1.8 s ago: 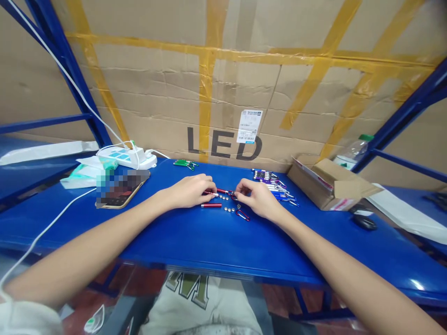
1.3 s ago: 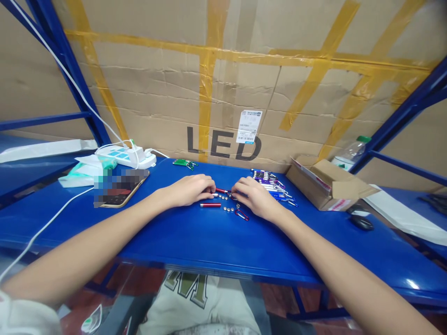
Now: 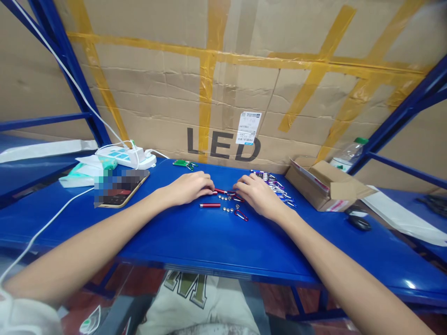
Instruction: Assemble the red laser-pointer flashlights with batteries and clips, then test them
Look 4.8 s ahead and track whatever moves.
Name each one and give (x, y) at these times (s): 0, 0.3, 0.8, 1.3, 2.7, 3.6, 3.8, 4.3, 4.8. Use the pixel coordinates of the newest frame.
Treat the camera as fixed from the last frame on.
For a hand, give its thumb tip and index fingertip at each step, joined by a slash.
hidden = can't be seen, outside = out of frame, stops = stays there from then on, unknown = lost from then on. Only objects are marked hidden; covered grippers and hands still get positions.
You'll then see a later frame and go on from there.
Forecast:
red flashlight barrel: (219, 191) (218, 191) (219, 188) (217, 186) (211, 178) (215, 180) (215, 182) (209, 177) (215, 180)
red end cap with carabiner clip: (232, 194) (231, 194) (231, 190) (229, 188) (221, 179) (224, 180) (224, 179) (234, 186) (225, 180)
left hand: (213, 192)/(212, 192) (215, 189)/(214, 189) (216, 184)/(217, 186) (214, 185)/(214, 185) (214, 180)/(217, 179) (216, 181)/(220, 180) (217, 184)/(221, 182) (212, 179)/(214, 177) (217, 181)/(220, 180)
right hand: (237, 190)/(233, 192) (237, 192)/(232, 194) (235, 190)/(233, 192) (233, 186)/(234, 191) (222, 182)/(220, 180) (223, 184)/(221, 183) (222, 183)/(220, 182) (237, 188)/(233, 189) (226, 181)/(224, 181)

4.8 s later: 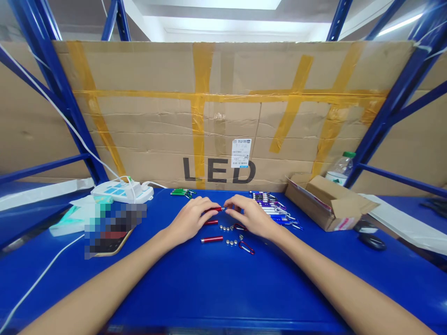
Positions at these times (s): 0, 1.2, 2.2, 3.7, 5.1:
red flashlight barrel: (215, 209) (214, 207) (211, 211) (217, 211) (208, 215)
left hand: (217, 211)/(220, 208) (214, 206)/(218, 207) (212, 211)/(216, 211) (221, 211)/(224, 212) (209, 212)/(211, 212)
right hand: (226, 210)/(224, 210) (232, 208)/(230, 211) (231, 213)/(232, 217) (233, 212)/(233, 216) (234, 209)/(230, 209)

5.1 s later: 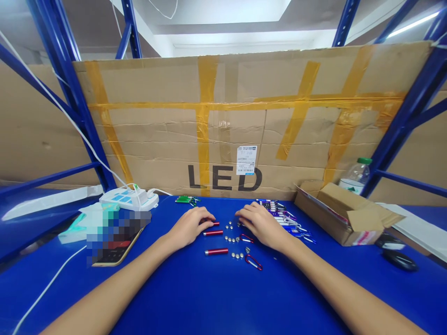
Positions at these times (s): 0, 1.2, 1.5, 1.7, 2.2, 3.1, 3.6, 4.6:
left hand: (214, 221)/(216, 221) (228, 248)/(224, 235) (227, 255)/(217, 245) (223, 254)/(216, 249) (220, 230)/(221, 227) (214, 221)/(216, 223) (225, 239)/(219, 238) (215, 255)/(207, 249)
right hand: (240, 218)/(235, 218) (241, 218)/(240, 220) (241, 217)/(241, 219) (241, 217)/(240, 219) (241, 222)/(239, 222) (241, 222)/(242, 225) (244, 219)/(243, 222) (239, 256)/(236, 253)

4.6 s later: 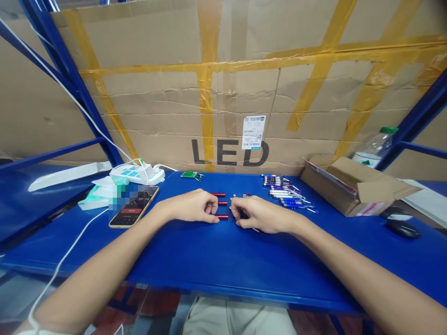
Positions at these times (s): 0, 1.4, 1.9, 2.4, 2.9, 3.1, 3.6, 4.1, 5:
right hand: (242, 223)/(239, 220) (243, 226)/(242, 222) (242, 226)/(241, 221) (240, 228)/(242, 222) (244, 228)/(247, 220) (249, 223)/(248, 219) (250, 224)/(247, 221) stops

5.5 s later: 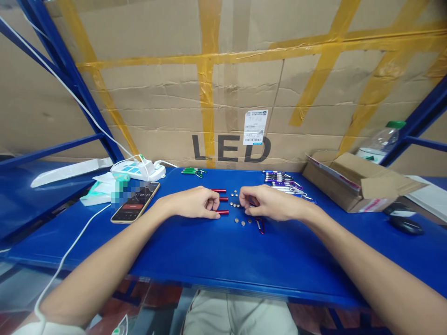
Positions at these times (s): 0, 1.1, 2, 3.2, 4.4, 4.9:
left hand: (220, 217)/(213, 213) (223, 197)/(212, 204) (218, 193)/(209, 199) stops
right hand: (248, 211)/(246, 209) (240, 207)/(238, 205) (235, 204)/(232, 202) (234, 204)/(231, 200) (234, 201)/(230, 199) (231, 204)/(231, 202)

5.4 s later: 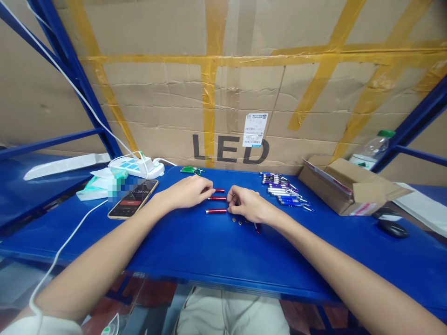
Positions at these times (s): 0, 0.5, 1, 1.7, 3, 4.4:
right hand: (232, 208)/(229, 203) (229, 207)/(229, 199) (235, 194)/(233, 194) (238, 197)/(236, 195) (250, 199)/(246, 198) (233, 208)/(232, 206)

